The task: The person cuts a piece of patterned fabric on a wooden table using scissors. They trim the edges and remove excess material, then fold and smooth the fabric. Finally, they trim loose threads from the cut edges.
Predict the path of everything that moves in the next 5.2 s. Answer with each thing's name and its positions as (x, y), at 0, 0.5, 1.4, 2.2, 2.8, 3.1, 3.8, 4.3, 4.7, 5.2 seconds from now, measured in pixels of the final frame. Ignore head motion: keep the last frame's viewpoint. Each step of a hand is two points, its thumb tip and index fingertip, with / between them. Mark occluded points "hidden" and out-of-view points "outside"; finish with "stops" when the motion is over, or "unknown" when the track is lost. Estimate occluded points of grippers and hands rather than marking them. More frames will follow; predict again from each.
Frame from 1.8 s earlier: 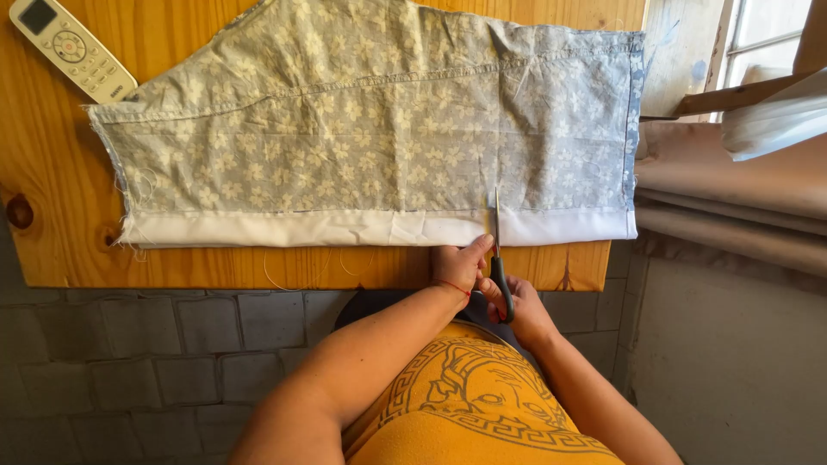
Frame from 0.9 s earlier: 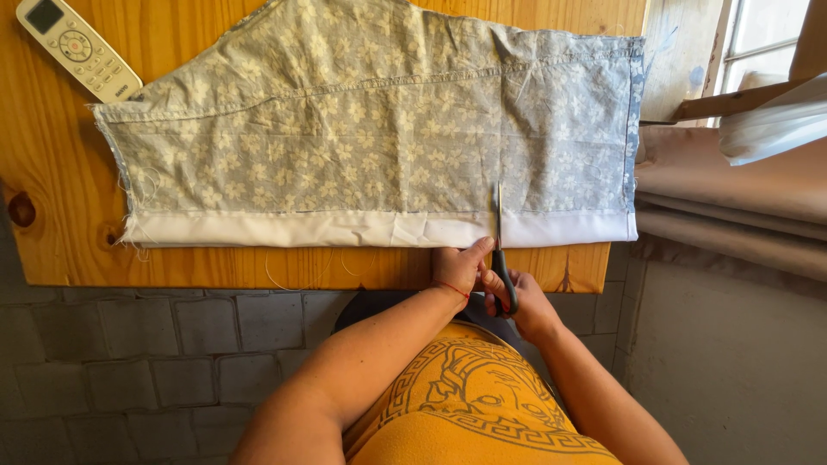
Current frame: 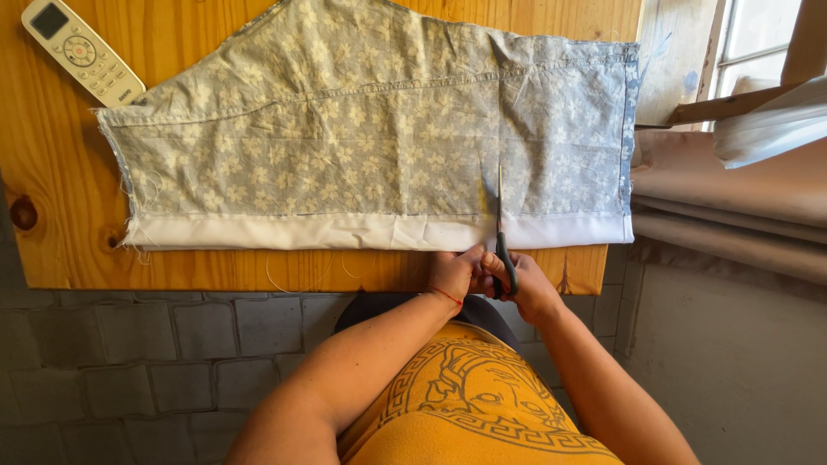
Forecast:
black and red scissors: (500, 234) (500, 233) (501, 221) (501, 214) (503, 202) (503, 203) (502, 193) (502, 193) (503, 181) (503, 174)
left hand: (487, 250)/(477, 272) (485, 248)/(483, 262) (485, 241)/(483, 258) (488, 243)/(481, 260) (488, 241)/(487, 259) (491, 243)/(486, 256) (495, 241)/(485, 253) (499, 240)/(487, 253) (491, 244)/(483, 260) (491, 244)/(485, 263)
right hand: (479, 251)/(489, 273) (477, 248)/(491, 272) (478, 230)/(488, 258) (479, 227)/(492, 254) (483, 215)/(492, 245) (482, 217)/(492, 244) (481, 206)/(490, 234) (479, 208)/(492, 234) (481, 196)/(493, 225) (478, 189)/(489, 219)

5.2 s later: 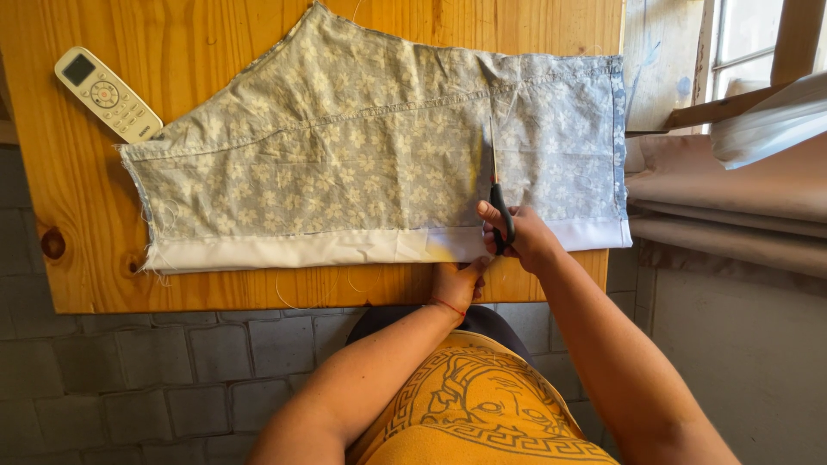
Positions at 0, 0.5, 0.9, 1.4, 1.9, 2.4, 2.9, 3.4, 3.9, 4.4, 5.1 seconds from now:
black and red scissors: (496, 186) (495, 185) (495, 173) (495, 172) (495, 163) (495, 150) (493, 140) (493, 138) (493, 125) (492, 115) (491, 106)
large curved floral fabric piece with white band: (353, 164) (352, 164) (351, 163) (350, 162) (349, 161) (348, 159) (345, 158) (342, 156) stops
right hand: (473, 202)/(487, 230) (475, 199)/(492, 228) (474, 188)/(486, 217) (472, 187)/(486, 216) (474, 180)/(491, 209) (475, 164)/(490, 196) (473, 153)/(488, 186) (475, 152)/(492, 185) (474, 140)/(491, 173) (473, 126)/(486, 163) (471, 116)/(483, 156)

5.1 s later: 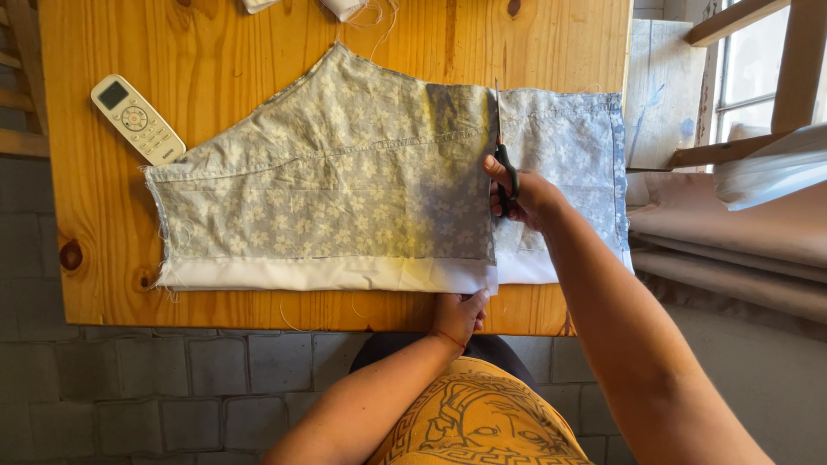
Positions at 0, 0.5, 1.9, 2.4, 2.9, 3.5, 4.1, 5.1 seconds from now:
black and red scissors: (500, 146) (501, 144) (502, 127) (594, 230) (663, 309) (634, 253) (513, 103) (422, 12)
small rectangular floral fabric piece with white band: hidden hidden (568, 185) (568, 185) (569, 183) (439, 9) outside outside
left hand: (489, 289)/(486, 308) (490, 291)/(487, 310) (489, 290)/(487, 307) (514, 327)/(512, 309) (563, 245)/(562, 250) outside outside (299, 125)/(289, 108)
right hand: (480, 155)/(490, 192) (480, 151)/(491, 188) (483, 136)/(501, 172) (560, 252)/(566, 261) (617, 318)/(614, 315) (605, 284)/(600, 279) (523, 138)/(546, 126) (494, 147)/(524, 139)

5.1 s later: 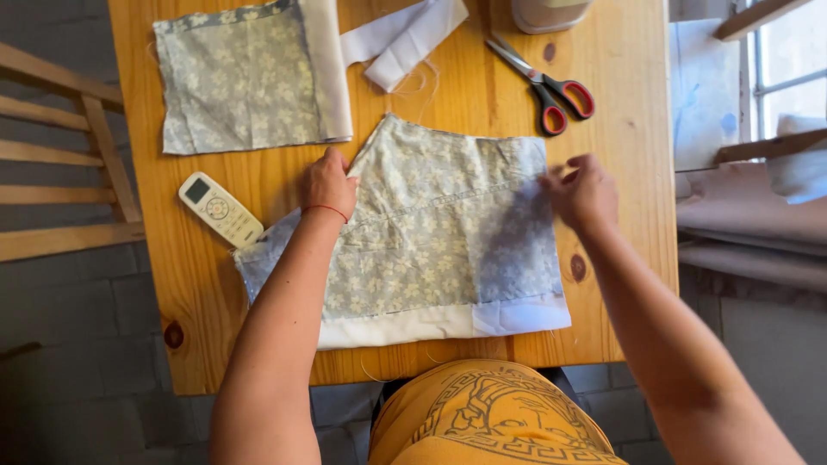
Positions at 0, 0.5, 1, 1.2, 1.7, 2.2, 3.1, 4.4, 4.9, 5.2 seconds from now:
large curved floral fabric piece with white band: (413, 245) (424, 244) (489, 242) (477, 232) (469, 229) (446, 240) (441, 234) (454, 240) (438, 240) (424, 243)
left hand: (354, 180)/(344, 167) (378, 173)/(372, 156) (351, 217)/(343, 189) (306, 236)/(288, 226) (324, 258)/(316, 258) (310, 255)/(305, 264) (466, 220)/(475, 216) (563, 157)/(561, 170) (548, 198)/(564, 169) (560, 212)/(562, 160)
right hand: (544, 178)/(572, 166) (524, 225)/(538, 209) (618, 221)/(628, 206) (597, 206)/(607, 206) (579, 194)/(585, 198) (576, 200)/(582, 203) (572, 263)/(586, 258) (581, 309)/(577, 300) (575, 324)/(575, 310) (574, 334)/(573, 317)

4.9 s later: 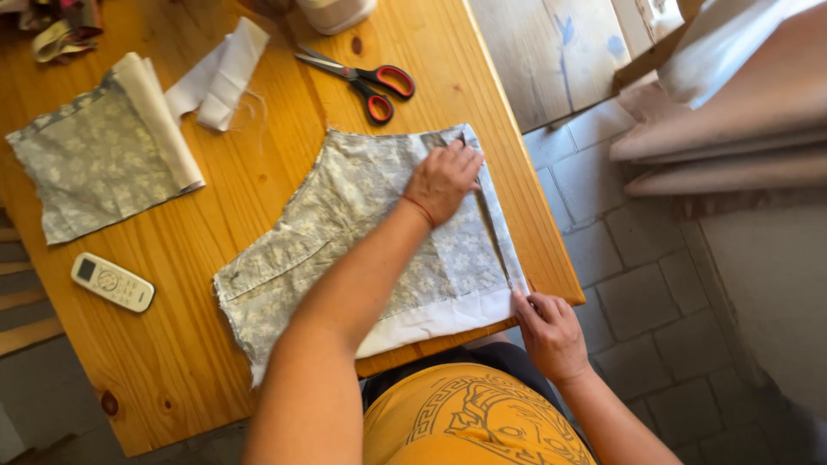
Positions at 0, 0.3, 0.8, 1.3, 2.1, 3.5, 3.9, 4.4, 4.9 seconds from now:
left hand: (478, 188)/(482, 157) (495, 198)/(480, 148) (495, 191)/(478, 134) (487, 177)/(473, 128) (484, 148)/(473, 126) (267, 317)/(217, 306) (249, 310)/(205, 296) (289, 277)/(232, 257) (273, 303)/(254, 312)
right hand: (519, 308)/(515, 294) (521, 318)/(514, 302) (521, 318)/(512, 302) (521, 318)/(509, 301) (529, 323)/(512, 304) (482, 274)/(475, 247) (470, 268)/(464, 228) (451, 261)/(455, 210) (520, 223)/(528, 190)

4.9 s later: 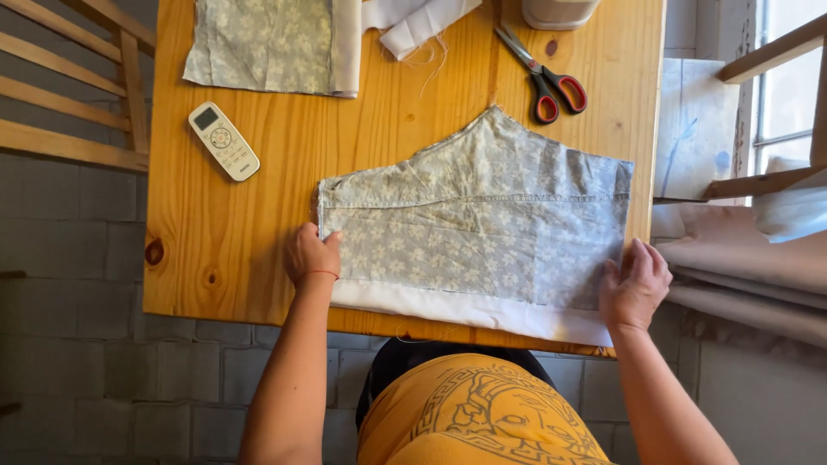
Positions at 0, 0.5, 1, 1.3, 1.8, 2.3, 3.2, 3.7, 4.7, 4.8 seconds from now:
large curved floral fabric piece with white band: (476, 232) (488, 232) (488, 233) (479, 233) (482, 233) (492, 233) (501, 231) stops
left hand: (342, 234)/(320, 234) (346, 233)/(326, 245) (334, 257)/(318, 265) (323, 293)/(304, 302) (330, 260)/(320, 275) (364, 221)/(367, 222) (406, 233)/(390, 187) (396, 202)/(391, 173) (379, 176)/(380, 177) (382, 178)/(384, 175)
right hand: (607, 265)/(635, 240) (616, 261)/(624, 259) (601, 277)/(619, 278) (594, 311)/(598, 306) (596, 303)/(595, 307) (596, 303)/(599, 311) stops

